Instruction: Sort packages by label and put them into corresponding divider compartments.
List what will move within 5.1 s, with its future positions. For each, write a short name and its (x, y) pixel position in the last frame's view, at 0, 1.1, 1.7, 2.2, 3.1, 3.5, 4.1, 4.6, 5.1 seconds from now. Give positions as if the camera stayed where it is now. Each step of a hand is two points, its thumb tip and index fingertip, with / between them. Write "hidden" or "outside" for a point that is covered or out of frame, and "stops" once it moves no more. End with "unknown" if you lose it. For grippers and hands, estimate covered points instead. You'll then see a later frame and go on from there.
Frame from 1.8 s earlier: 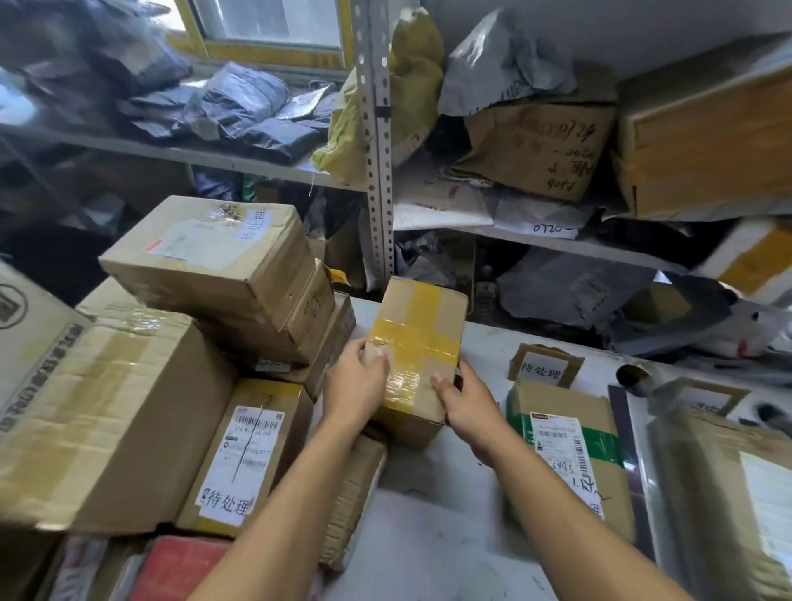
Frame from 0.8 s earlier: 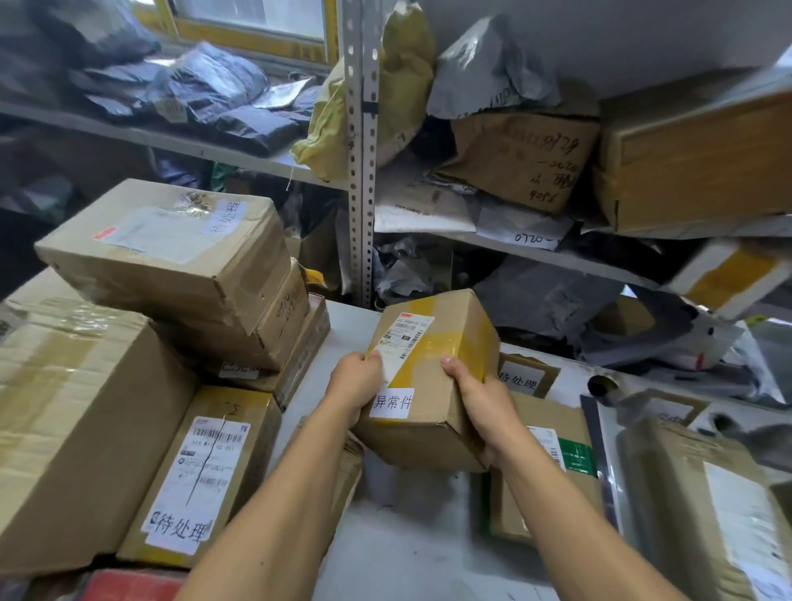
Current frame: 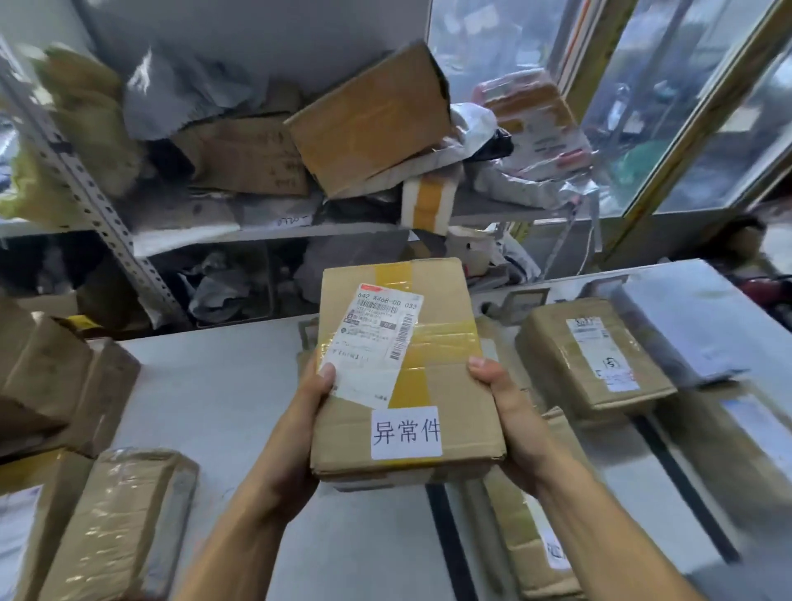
large box with yellow tape: (402, 369) outside (761, 299) (726, 305) (744, 303) stops
small clear-taped brown box: (124, 527) (124, 527) (124, 527) (124, 527) (124, 527) (124, 527) (124, 527) (124, 527) (116, 505)
left hand: (331, 366)/(358, 355) outside/(747, 372) (775, 292)/(728, 278) (746, 293)/(687, 284) (769, 284)/(695, 268) (786, 286)/(733, 253) (613, 385)/(575, 348) (323, 571)/(314, 552) (137, 532)/(78, 510)
right hand: (466, 358)/(428, 366) outside outside/(784, 292) outside/(746, 295) outside/(766, 275) outside (681, 394)/(644, 332) (410, 514)/(381, 466) (167, 552)/(168, 506)

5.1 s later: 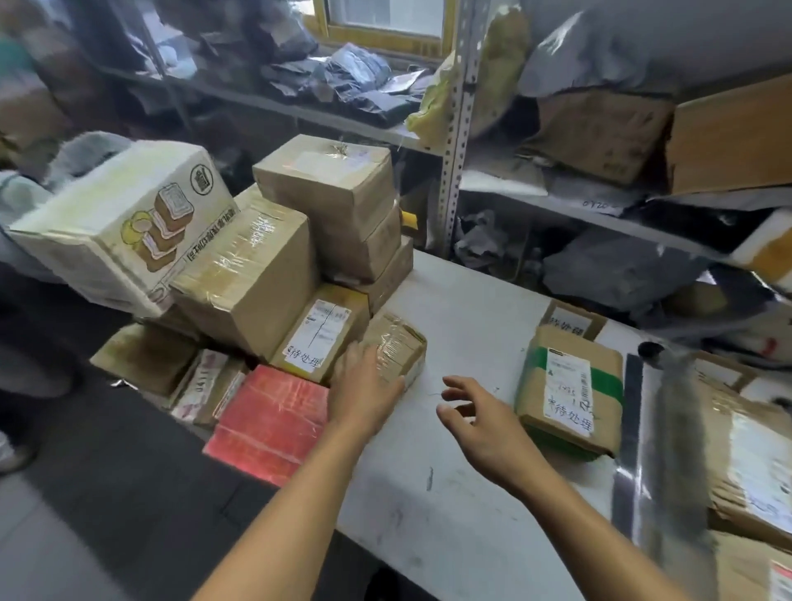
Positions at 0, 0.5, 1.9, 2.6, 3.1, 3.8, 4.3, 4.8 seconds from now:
small clear-taped brown box: (390, 351) (410, 355) outside outside outside outside hidden hidden
red printed box: (270, 424) (270, 424) (270, 424) (270, 424) (270, 424) (270, 424) (270, 424) (299, 426)
left hand: (403, 376)/(377, 338) (406, 356)/(386, 319) outside outside outside outside (414, 429)/(416, 410) (252, 450)/(189, 466)
right hand: (438, 401)/(442, 372) (460, 388)/(467, 371) outside outside outside outside (447, 451)/(463, 392) (324, 414)/(343, 385)

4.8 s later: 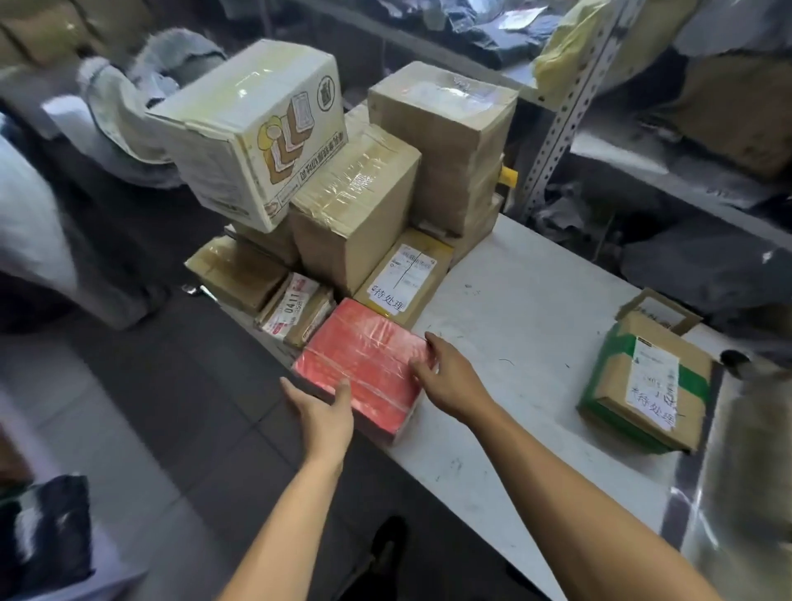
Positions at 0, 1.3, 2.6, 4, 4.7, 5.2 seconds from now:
red printed box: (363, 364) (473, 413) (503, 409) (670, 522) outside outside
left hand: (341, 376)/(278, 380) (502, 422)/(447, 384) (545, 432)/(523, 389) (695, 525)/(655, 447) outside outside
right hand: (412, 357)/(427, 333) (539, 412)/(535, 423) (573, 417)/(553, 412) (783, 582)/(739, 534) outside outside

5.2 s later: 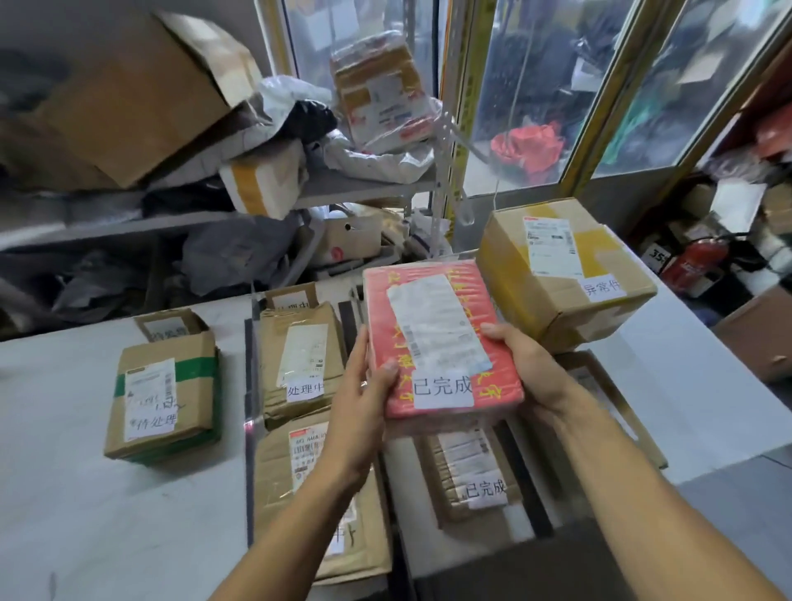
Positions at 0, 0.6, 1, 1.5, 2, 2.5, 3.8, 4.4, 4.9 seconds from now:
red printed box: (439, 344) (432, 312) stops
narrow yellow-brown box: outside outside outside outside outside outside (151, 545) (169, 519) (173, 518)
left hand: (399, 365)/(383, 324) (404, 315)/(384, 288) (404, 306)/(368, 279) (197, 314)/(180, 281) outside outside outside/(94, 559) (120, 574)/(113, 536) (121, 571)/(114, 537)
right hand: (476, 327)/(448, 332) (458, 288)/(445, 300) (446, 279)/(446, 247) (220, 332)/(230, 283) outside outside (149, 596)/(169, 562) (158, 570)/(180, 534) (163, 566)/(190, 529)

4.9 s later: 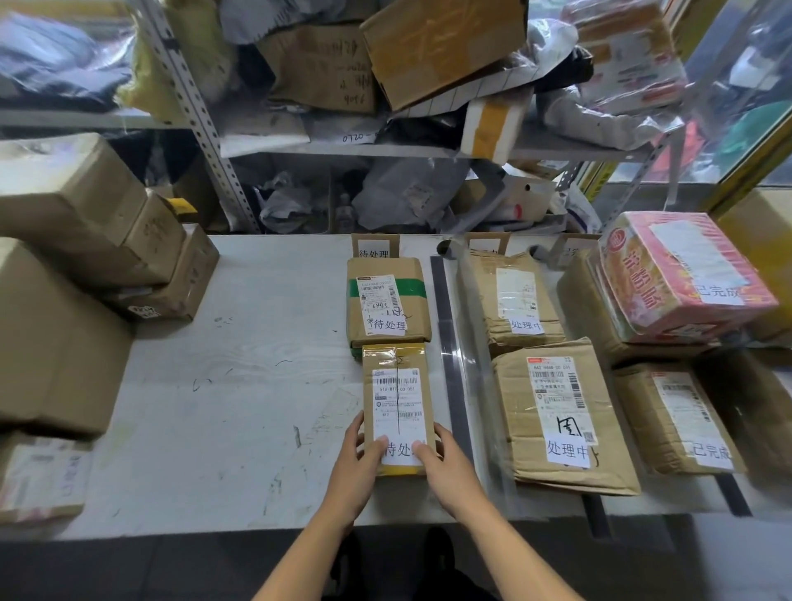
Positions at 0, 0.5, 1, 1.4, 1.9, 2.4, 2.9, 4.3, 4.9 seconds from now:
creased brown cardboard box: (59, 341) (59, 341) (59, 341) (68, 322) (100, 318) (177, 356) (259, 354) (385, 285) (375, 258)
left hand: (382, 436)/(365, 410) (307, 369)/(281, 344) (46, 335)/(18, 309) outside outside (98, 375)/(113, 347) (153, 365)/(155, 351) (360, 284)/(333, 266) (280, 266)/(267, 257)
right hand: (414, 442)/(421, 420) (343, 362)/(363, 324) (95, 327)/(122, 292) outside/(2, 293) outside/(34, 303) (140, 346)/(156, 348) (247, 340)/(253, 342) (411, 281)/(412, 282) (364, 243)/(386, 221)

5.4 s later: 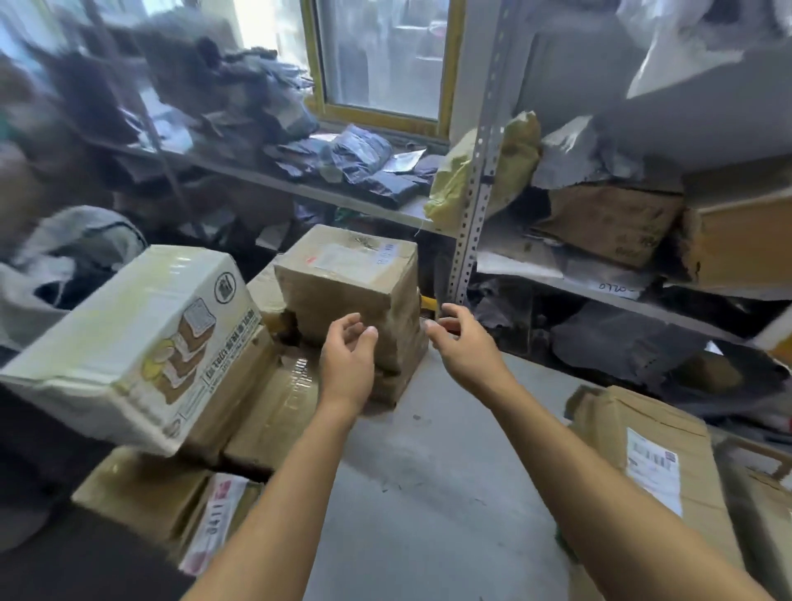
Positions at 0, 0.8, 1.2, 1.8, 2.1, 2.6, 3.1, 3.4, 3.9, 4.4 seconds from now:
brown box with beige label and handwriting: (348, 275) (342, 272) (342, 256) (472, 338) (610, 432) (752, 558) outside outside outside outside
left hand: (369, 329)/(360, 313) (365, 282)/(313, 285) (366, 263)/(302, 265) (465, 370)/(420, 306) (597, 471)/(540, 382) (723, 600)/(701, 519) outside outside outside outside
right hand: (425, 316)/(440, 302) (400, 248)/(411, 240) (401, 252)/(411, 242) (555, 356)/(541, 350) (699, 488)/(666, 434) outside outside outside outside outside

